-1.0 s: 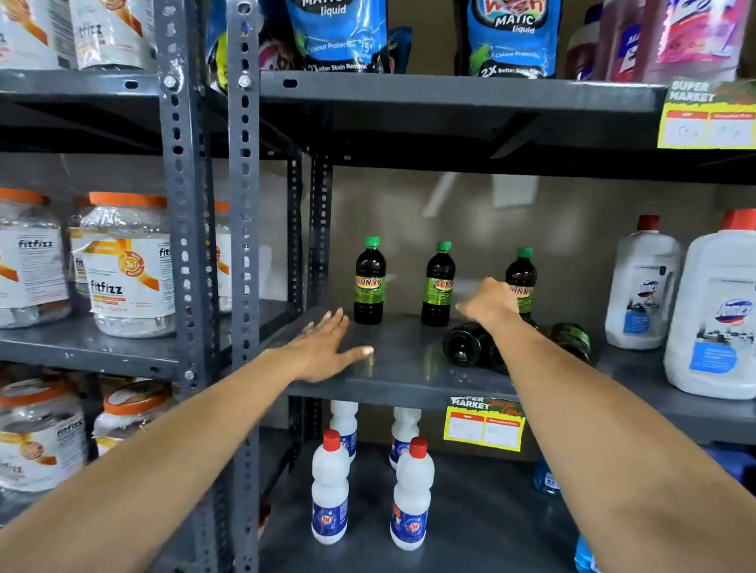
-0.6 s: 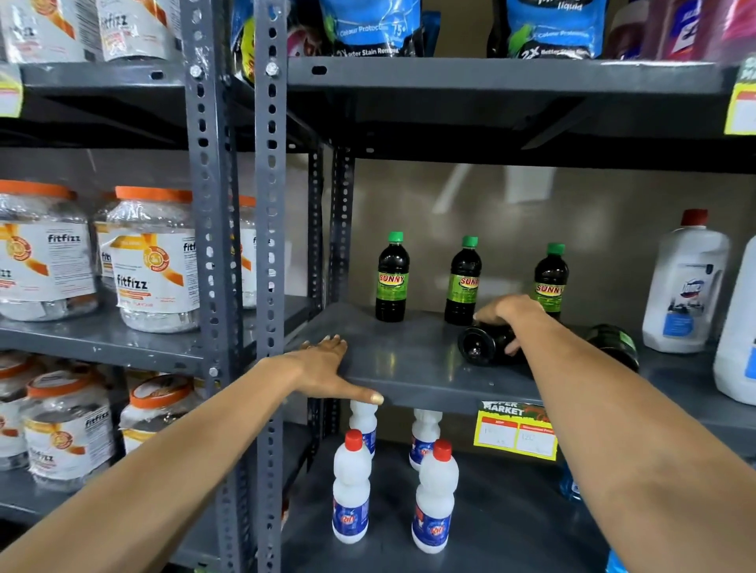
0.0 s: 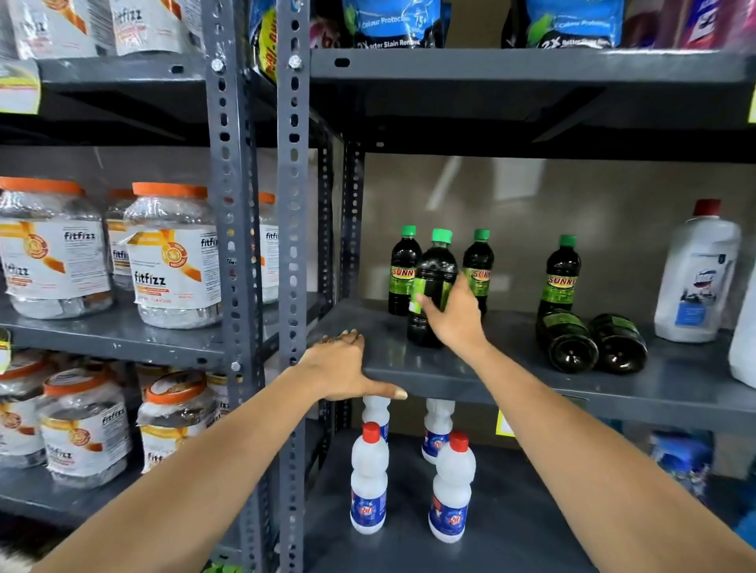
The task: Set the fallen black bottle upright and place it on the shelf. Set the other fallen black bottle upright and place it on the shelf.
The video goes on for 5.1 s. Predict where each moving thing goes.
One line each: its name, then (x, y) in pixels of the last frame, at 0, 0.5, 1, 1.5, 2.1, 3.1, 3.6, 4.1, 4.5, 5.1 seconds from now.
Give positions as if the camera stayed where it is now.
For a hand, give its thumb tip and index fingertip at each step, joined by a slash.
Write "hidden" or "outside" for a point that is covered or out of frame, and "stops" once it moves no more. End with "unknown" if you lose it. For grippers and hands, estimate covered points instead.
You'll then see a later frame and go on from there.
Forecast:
black Sunny bottle with green cap: (432, 291) (409, 290) (406, 289) (408, 289) (403, 287) stops
black Sunny bottle with green cap: (565, 339) (565, 339) (565, 339) (565, 339) (565, 339) (573, 340) (544, 316) (504, 295) (501, 294) (492, 293)
left hand: (402, 396)/(359, 337) (404, 394)/(365, 341) (405, 394)/(363, 342) (404, 394)/(365, 339) (404, 394)/(362, 341) (499, 420)/(470, 346) (494, 421)/(468, 345) (495, 418)/(455, 342) stops
right hand: (419, 297)/(446, 282) (399, 317)/(435, 284) (390, 321)/(420, 293) (393, 319)/(417, 295) (396, 326)/(414, 303) (543, 316)/(586, 306) (529, 293)/(550, 300) (493, 308)/(506, 286) (482, 315)/(513, 293) (477, 326)/(502, 300)

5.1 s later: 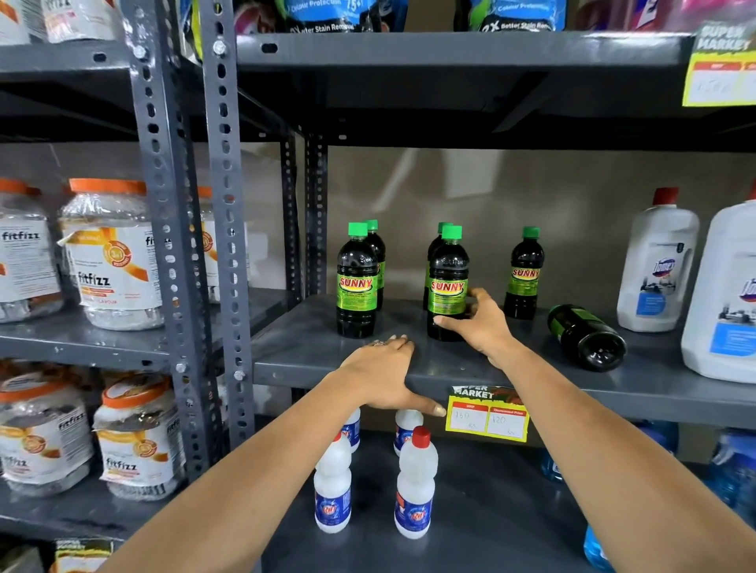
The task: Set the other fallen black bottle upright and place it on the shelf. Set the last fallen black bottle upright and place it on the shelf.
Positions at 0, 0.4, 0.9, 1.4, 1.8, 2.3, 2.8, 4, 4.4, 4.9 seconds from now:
black Sunny bottle with green cap: (448, 286) (449, 286) (451, 286) (451, 286) (451, 286) (451, 286) (451, 286) (458, 291) stops
black Sunny bottle with green cap: (585, 337) (585, 337) (585, 338) (569, 294) (561, 293) (557, 293) (552, 292) (561, 299) stops
left hand: (443, 411)/(412, 337) (438, 425)/(414, 338) (533, 433)/(521, 354) (523, 427)/(516, 347) (523, 427)/(516, 346) (521, 424)/(515, 346) (530, 423)/(515, 347) (476, 334)/(445, 314) (480, 339)/(449, 318) (414, 344)/(368, 319)
right hand: (434, 320)/(462, 294) (437, 316)/(470, 289) (541, 328)/(583, 318) (548, 303)/(575, 292) (549, 318)/(570, 294) (536, 323)/(555, 302) (537, 324)/(561, 301) (541, 333)/(567, 315) (542, 335)/(568, 317) (570, 300)/(598, 288)

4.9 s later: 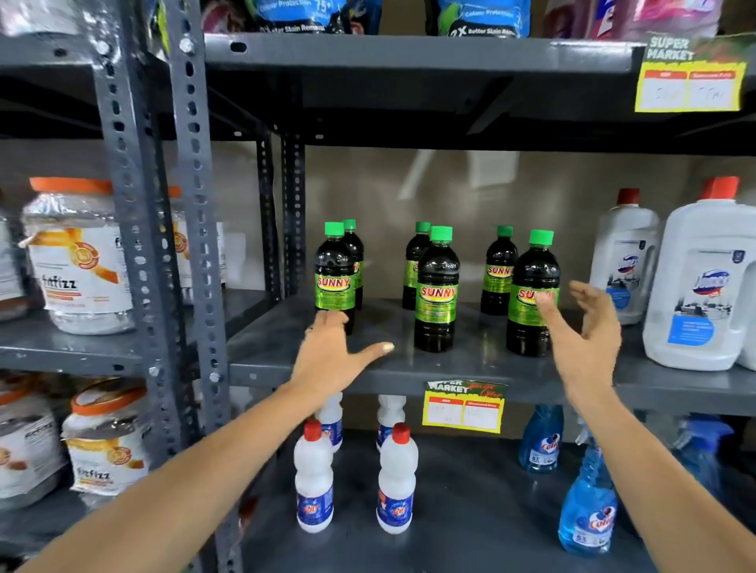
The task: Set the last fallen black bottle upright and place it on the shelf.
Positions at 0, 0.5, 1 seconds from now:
left hand: (391, 342)/(347, 318) (332, 398)/(296, 329) (333, 397)/(298, 328)
right hand: (538, 296)/(565, 284) (321, 316)/(358, 294) (313, 327)/(334, 303)

